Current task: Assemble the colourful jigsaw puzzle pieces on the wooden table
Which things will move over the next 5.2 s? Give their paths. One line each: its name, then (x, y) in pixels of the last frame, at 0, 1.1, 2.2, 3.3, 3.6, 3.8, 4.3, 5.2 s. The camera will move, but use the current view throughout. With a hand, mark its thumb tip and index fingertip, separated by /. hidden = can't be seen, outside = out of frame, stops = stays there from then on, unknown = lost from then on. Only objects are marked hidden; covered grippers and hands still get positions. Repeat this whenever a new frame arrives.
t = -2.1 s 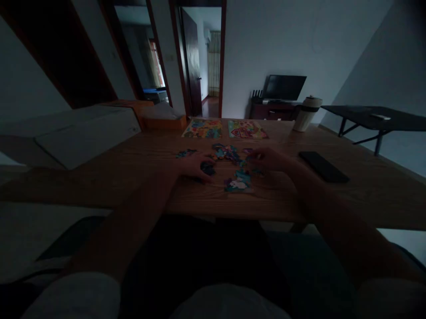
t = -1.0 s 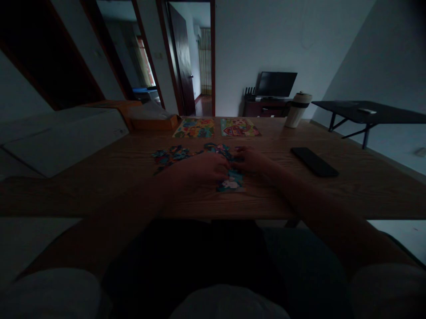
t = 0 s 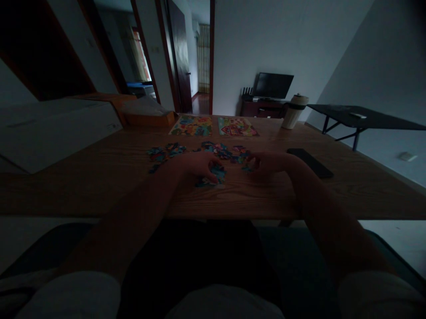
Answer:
green multicoloured puzzle piece: (248, 166) (233, 178) (230, 179) (229, 188) stops
teal and green puzzle piece: hidden hidden hidden (240, 162) (236, 164) (232, 166) (229, 172) (227, 177)
left hand: (218, 183)/(222, 169) (228, 176)/(225, 168) unknown
right hand: (251, 176)/(246, 166) (238, 186)/(236, 178) (234, 184)/(230, 178) (239, 168)/(239, 163) (237, 168)/(230, 156) (233, 170)/(226, 167) (229, 176)/(233, 172) (229, 179)/(223, 174)

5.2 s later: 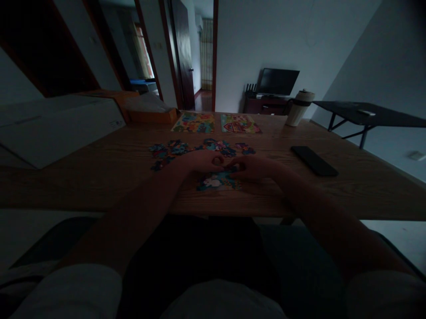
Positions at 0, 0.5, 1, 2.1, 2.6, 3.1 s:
joined puzzle section with white pony: (213, 181) (215, 182) (222, 185) (222, 186) (230, 183) (233, 184)
green multicoloured puzzle piece: (230, 185) (232, 186) (240, 190) (240, 190) (247, 188) (252, 189)
teal and green puzzle piece: (229, 174) (232, 177) (239, 181) (238, 182) (245, 179) (249, 180)
teal and purple puzzle piece: hidden (249, 152) (248, 153) (237, 174) (243, 173) (248, 173)
left hand: (224, 171)/(225, 165) (224, 180)/(227, 169) (230, 176)/(232, 168) (218, 155)/(215, 154) (211, 155)/(205, 157) (204, 166)/(196, 162)
right hand: (231, 176)/(225, 171) (256, 152)/(257, 146) (249, 156)/(251, 151) (239, 182)/(235, 171) (248, 181)/(249, 172) (254, 150)/(255, 145)

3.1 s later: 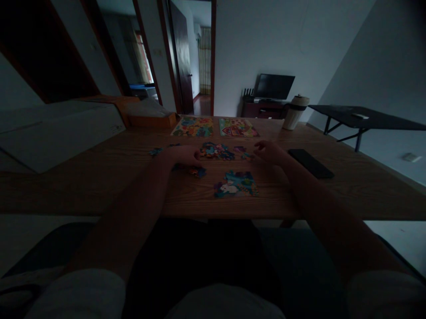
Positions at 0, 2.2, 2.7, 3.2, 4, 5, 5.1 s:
blue and orange puzzle piece: (198, 171) (218, 165) stops
left hand: (203, 169)/(195, 165) (165, 151)/(160, 141) (177, 147)/(176, 151) unknown
right hand: (252, 153)/(253, 148) (251, 161)/(251, 159) stops

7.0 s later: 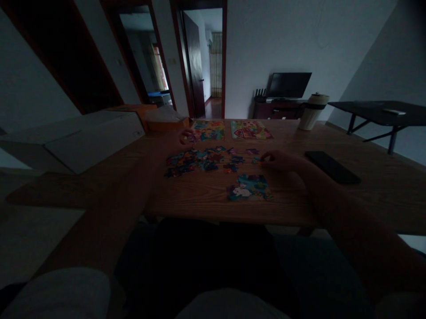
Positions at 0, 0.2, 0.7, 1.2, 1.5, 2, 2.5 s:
pink and purple puzzle piece: (192, 137) (186, 146) (188, 146) (189, 142) (190, 146) (178, 145) hidden
orange-backed puzzle piece: hidden (192, 148) (196, 146) (205, 164) (210, 174) stops
left hand: (192, 147)/(191, 135) (187, 152)/(185, 143) (188, 154)/(187, 146) (188, 151)/(186, 141) (189, 152)/(187, 144) (181, 149)/(176, 146) unknown

